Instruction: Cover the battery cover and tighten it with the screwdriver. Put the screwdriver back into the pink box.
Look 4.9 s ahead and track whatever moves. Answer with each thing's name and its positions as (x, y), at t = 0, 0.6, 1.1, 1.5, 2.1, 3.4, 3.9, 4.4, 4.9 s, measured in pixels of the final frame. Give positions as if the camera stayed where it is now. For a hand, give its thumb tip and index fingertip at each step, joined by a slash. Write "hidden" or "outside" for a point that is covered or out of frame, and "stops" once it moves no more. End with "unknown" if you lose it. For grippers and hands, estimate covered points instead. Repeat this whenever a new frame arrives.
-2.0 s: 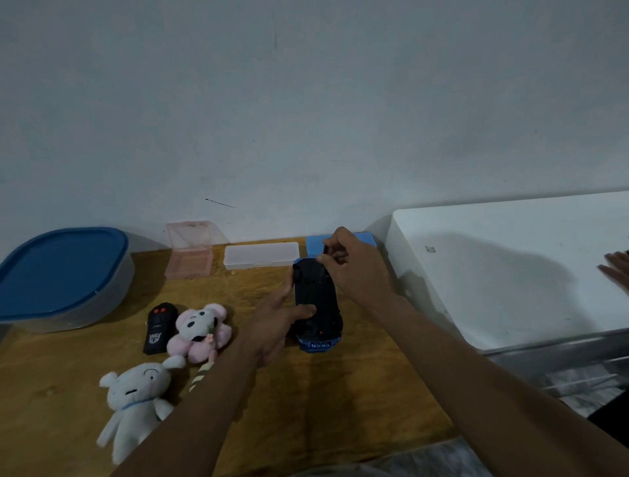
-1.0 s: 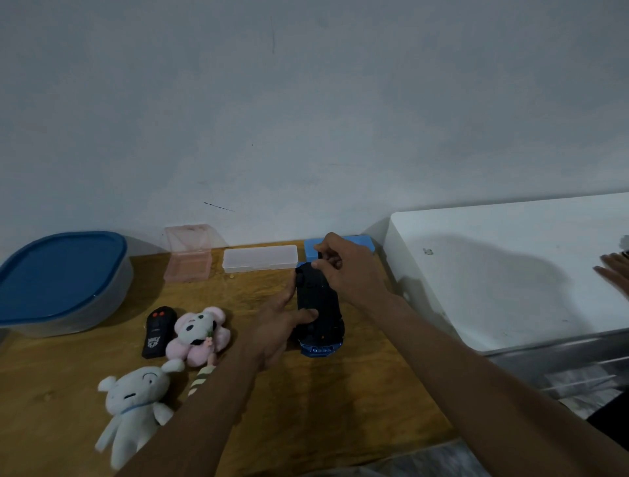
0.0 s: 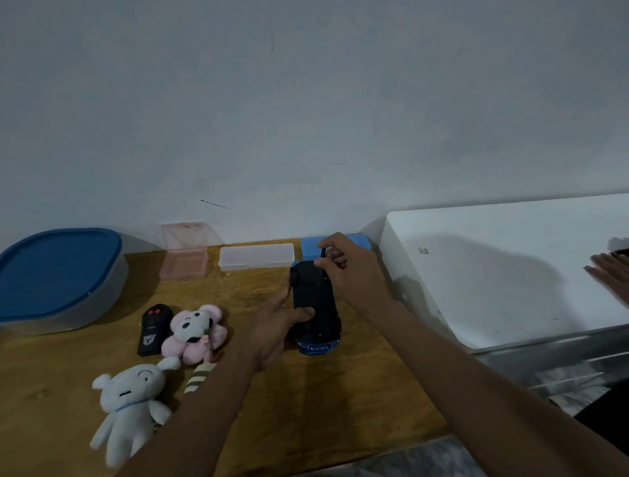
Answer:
blue toy car: (316, 307) (310, 326) (308, 339) (298, 342) (299, 349) stops
small black screwdriver: (323, 255) (329, 275) (337, 287) (342, 289) (363, 305) (233, 269) (194, 261) (182, 268) (184, 268)
left hand: (314, 313)/(298, 271) (309, 332)/(314, 323) (296, 329)/(316, 322) (314, 332)/(280, 326) (321, 356)/(278, 328) (179, 277)/(171, 252) (156, 287)/(158, 268) (162, 279)/(164, 263) (172, 292)/(167, 278)
right hand: (318, 257)/(321, 248) (325, 268)/(327, 254) (334, 278)/(336, 264) (338, 279)/(338, 267) (361, 305)/(356, 285) (243, 284)/(236, 275) (203, 270)/(194, 264) (182, 263)/(180, 258) (186, 249)/(186, 247)

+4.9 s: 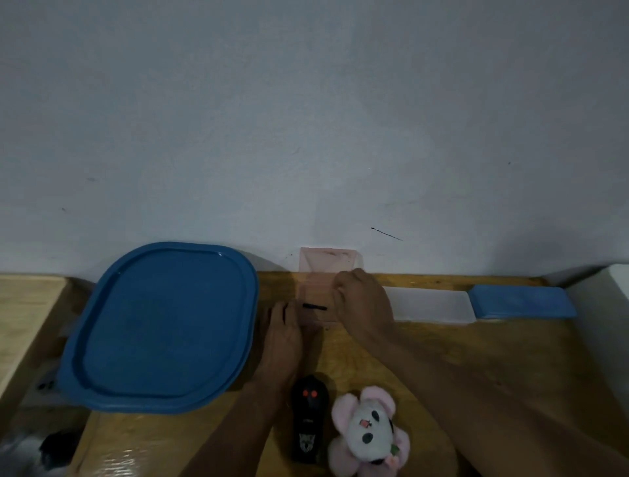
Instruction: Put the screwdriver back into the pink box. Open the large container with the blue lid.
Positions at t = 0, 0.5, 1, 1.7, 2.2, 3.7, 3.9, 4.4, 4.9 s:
small pink plastic box: (320, 300) (322, 301) (323, 302) (322, 303) (331, 319) stops
large blue container lid: (161, 326) (161, 326) (161, 326) (161, 326) (161, 326) (190, 333) (189, 332) (172, 375) outside
left hand: (303, 337)/(294, 314) (302, 344)/(297, 316) (305, 312)/(304, 317) (300, 314)/(299, 312) (303, 382)/(295, 360) (141, 327)/(99, 317) (141, 327)/(99, 317) (95, 397)/(62, 372) outside
right hand: (336, 290)/(333, 286) (347, 289)/(341, 276) (347, 303)/(343, 294) (346, 310)/(342, 296) (370, 360)/(372, 328) (246, 321)/(254, 321) (252, 323)/(254, 321) (252, 374)/(256, 379) outside

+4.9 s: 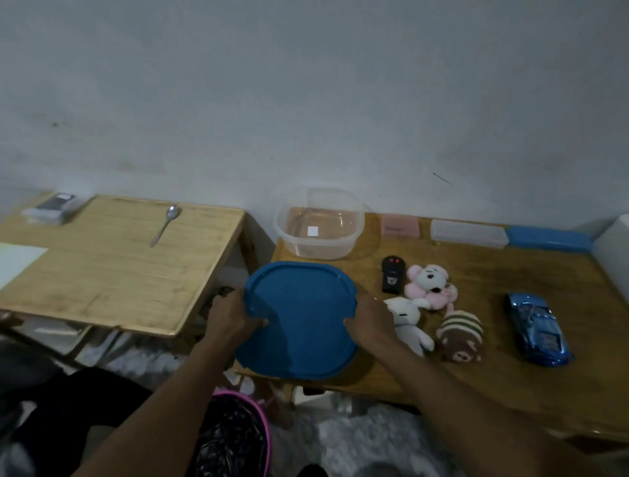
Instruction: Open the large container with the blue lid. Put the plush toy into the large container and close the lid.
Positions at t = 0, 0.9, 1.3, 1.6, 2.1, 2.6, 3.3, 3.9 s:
large blue container lid: (299, 320) (304, 339) (300, 338) (307, 319) stops
black remote control: (393, 274) (393, 274) (393, 274) (393, 274) (397, 273) (400, 272) (360, 205) (315, 216)
pink and white plush toy: (430, 285) (430, 285) (430, 285) (430, 285) (425, 289) (421, 283) (400, 214) (341, 218)
left hand: (271, 322)/(255, 300) (272, 337)/(252, 310) (305, 300)/(297, 276) (379, 278)/(380, 251) (405, 277)/(405, 254) (409, 266)/(401, 255) (370, 210)/(365, 178) (320, 218)/(315, 193)
right hand: (349, 313)/(351, 298) (350, 340)/(352, 326) (359, 298)/(365, 298) (418, 278)/(420, 270) (426, 288)/(427, 263) (426, 285)/(420, 261) (403, 216)/(400, 196) (346, 217)/(339, 200)

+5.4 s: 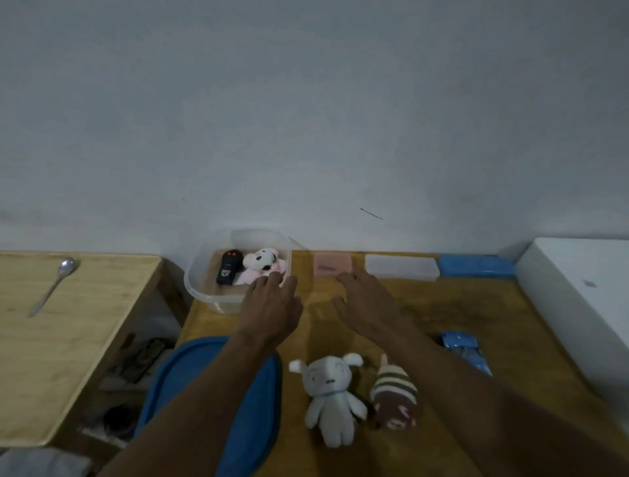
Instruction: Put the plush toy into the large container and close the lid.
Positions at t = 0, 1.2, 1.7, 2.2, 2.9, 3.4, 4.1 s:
large blue container lid: (211, 413) (211, 413) (211, 413) (211, 413) (211, 413) (228, 394) (235, 392)
white dog plush toy: (331, 396) (242, 269) (227, 267) (234, 278) (225, 277) stops
brown striped plush toy: (394, 396) (293, 273) (255, 266) (258, 283) stops
left hand: (297, 299)/(291, 282) (246, 291)/(242, 244) (225, 274)/(228, 244) (234, 291)/(234, 258) (208, 310)/(207, 290) (142, 461)/(140, 427) (154, 466)/(143, 417)
right hand: (334, 294)/(337, 276) (281, 278)/(290, 250) (244, 265)/(254, 244) (243, 283)/(255, 267) (248, 300)/(255, 289) (239, 430)/(258, 413) (255, 423)/(276, 403)

